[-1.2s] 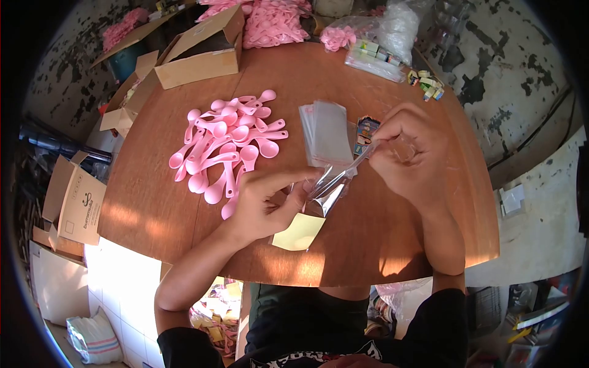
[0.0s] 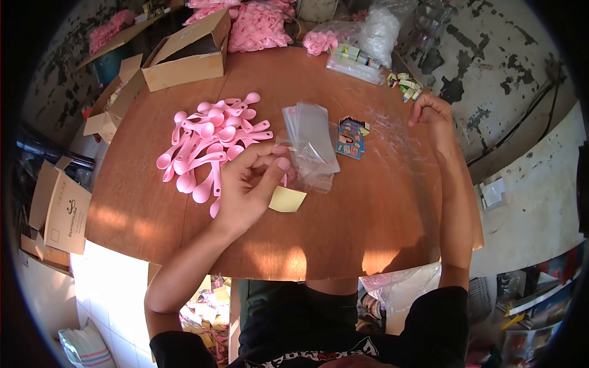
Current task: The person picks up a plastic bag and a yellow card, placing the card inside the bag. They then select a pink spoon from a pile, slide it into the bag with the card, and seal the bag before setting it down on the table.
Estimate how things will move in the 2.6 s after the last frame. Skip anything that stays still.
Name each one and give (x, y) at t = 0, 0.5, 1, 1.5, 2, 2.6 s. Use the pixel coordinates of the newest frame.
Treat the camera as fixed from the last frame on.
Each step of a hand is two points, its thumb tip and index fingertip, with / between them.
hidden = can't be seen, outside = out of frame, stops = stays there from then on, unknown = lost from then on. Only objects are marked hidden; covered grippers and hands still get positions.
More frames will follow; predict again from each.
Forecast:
right hand: (423, 116)/(419, 118) (427, 105)/(428, 113) (433, 140)/(436, 139) (436, 125)/(436, 119) (391, 94)/(374, 97) (408, 129)/(406, 127)

